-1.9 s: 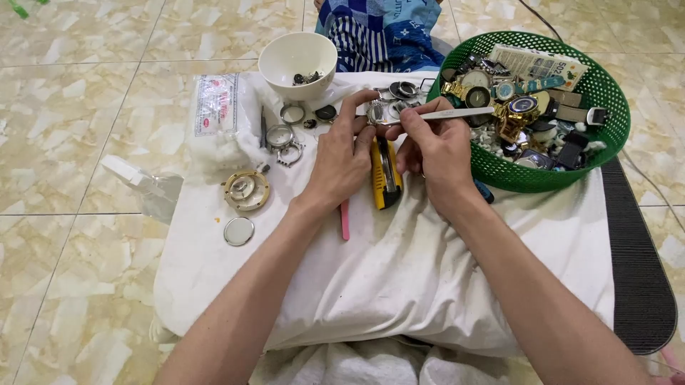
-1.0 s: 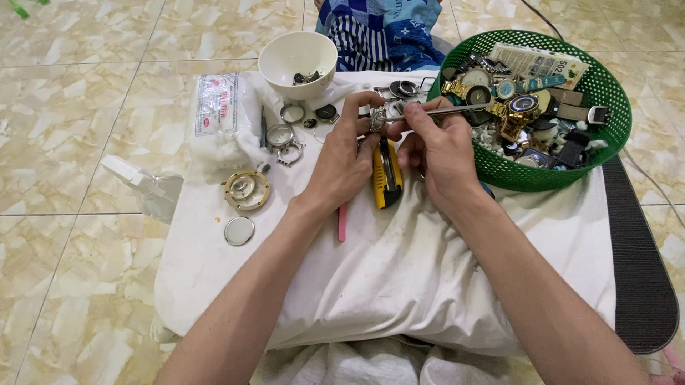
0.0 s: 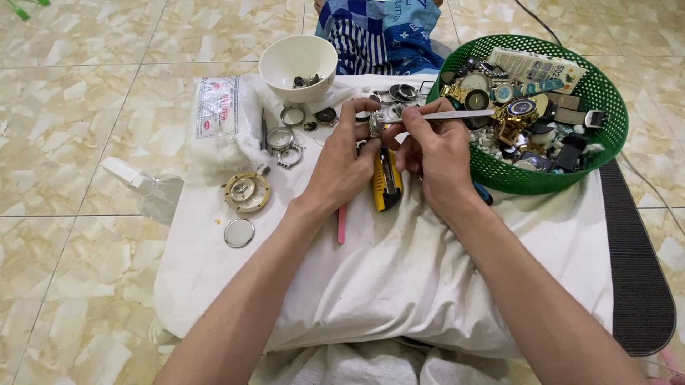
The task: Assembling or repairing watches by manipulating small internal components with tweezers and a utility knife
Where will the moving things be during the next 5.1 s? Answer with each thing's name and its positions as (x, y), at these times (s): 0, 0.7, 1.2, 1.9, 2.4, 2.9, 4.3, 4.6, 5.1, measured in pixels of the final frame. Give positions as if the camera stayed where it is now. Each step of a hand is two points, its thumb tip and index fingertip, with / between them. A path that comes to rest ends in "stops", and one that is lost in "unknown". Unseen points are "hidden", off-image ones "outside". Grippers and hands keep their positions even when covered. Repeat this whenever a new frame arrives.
silver metal tweezers: (442, 115) (437, 117) (434, 116) (439, 116) (431, 129) (429, 132) (423, 136) stops
left hand: (375, 145)/(381, 106) (377, 140)/(380, 104) (373, 141)/(378, 107) (376, 139)/(381, 108) (371, 125)/(380, 106) (365, 120)/(384, 102) (357, 111)/(380, 102) stops
right hand: (410, 110)/(418, 115) (403, 109)/(411, 118) (404, 107)/(406, 123) (406, 107)/(408, 119) (397, 117)/(403, 126) (393, 120)/(399, 129) (383, 122)/(388, 127) stops

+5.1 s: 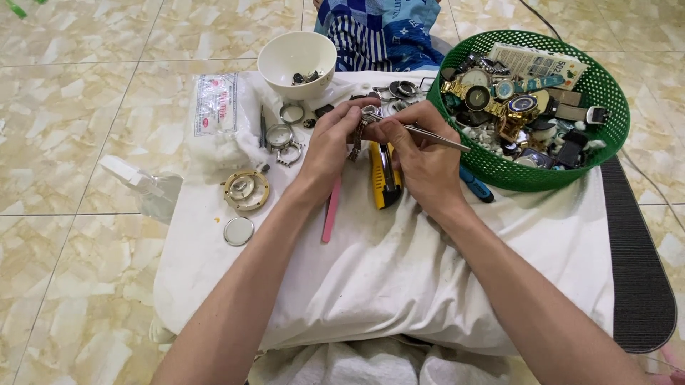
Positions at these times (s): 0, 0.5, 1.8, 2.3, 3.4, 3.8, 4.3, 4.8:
right hand: (383, 118)/(387, 123) (395, 114)/(395, 121) (394, 112)/(393, 123) (403, 107)/(402, 121) (394, 110)/(395, 120) (384, 115)/(386, 122) (390, 119)/(393, 129) (398, 114)/(399, 124)

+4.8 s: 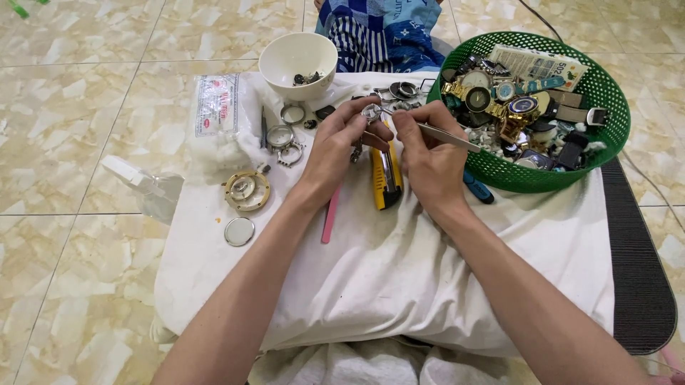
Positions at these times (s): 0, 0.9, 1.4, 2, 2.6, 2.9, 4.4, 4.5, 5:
right hand: (399, 115)/(400, 125) (386, 117)/(388, 126) (397, 113)/(397, 120) (390, 116)/(394, 126) (403, 111)/(404, 126) (402, 111)/(405, 126) (382, 117)/(388, 131) (388, 117)/(394, 133) (393, 116)/(401, 130)

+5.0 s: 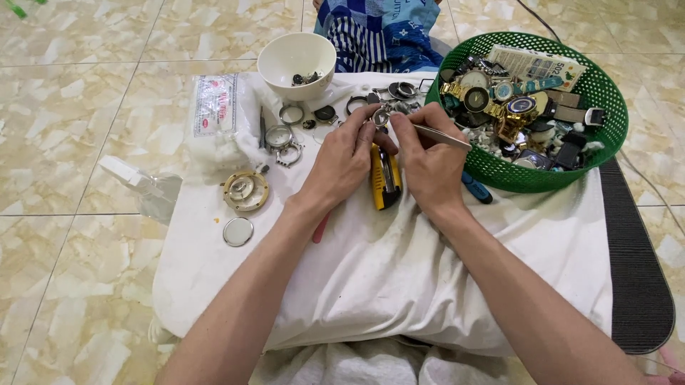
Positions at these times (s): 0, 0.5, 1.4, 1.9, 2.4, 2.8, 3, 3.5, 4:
small silver wristwatch: (381, 117) (379, 113) (358, 102) (371, 104) (355, 87) (377, 111) (385, 117) stops
left hand: (371, 124)/(385, 106) (367, 122)/(379, 105) (348, 107)/(359, 89) (365, 118)/(367, 98) (351, 95)/(355, 75) (365, 116)/(377, 100) (371, 121)/(389, 105) stops
right hand: (392, 116)/(400, 131) (379, 117)/(384, 130) (399, 110)/(402, 128) (406, 109)/(408, 126) (406, 107)/(410, 124) (402, 108)/(407, 124) (395, 115)/(402, 127) (396, 114)/(403, 129) (394, 116)/(400, 133)

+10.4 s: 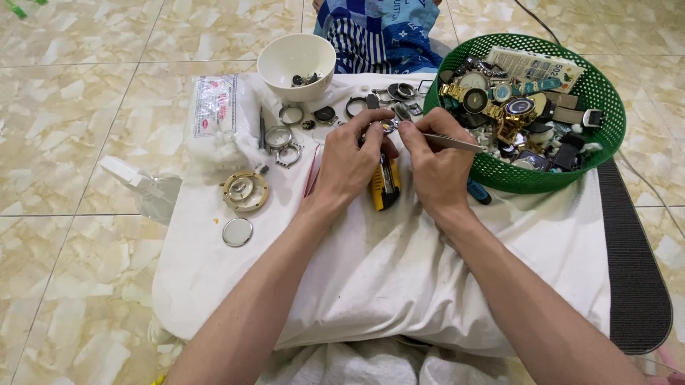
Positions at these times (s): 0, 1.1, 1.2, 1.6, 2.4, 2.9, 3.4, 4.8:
left hand: (376, 128)/(397, 116) (382, 127)/(396, 106) (382, 128)/(396, 106) (381, 125)/(395, 106) (381, 121)/(396, 107) (383, 126)/(395, 106) (384, 126)/(395, 105) (379, 123)/(391, 100)

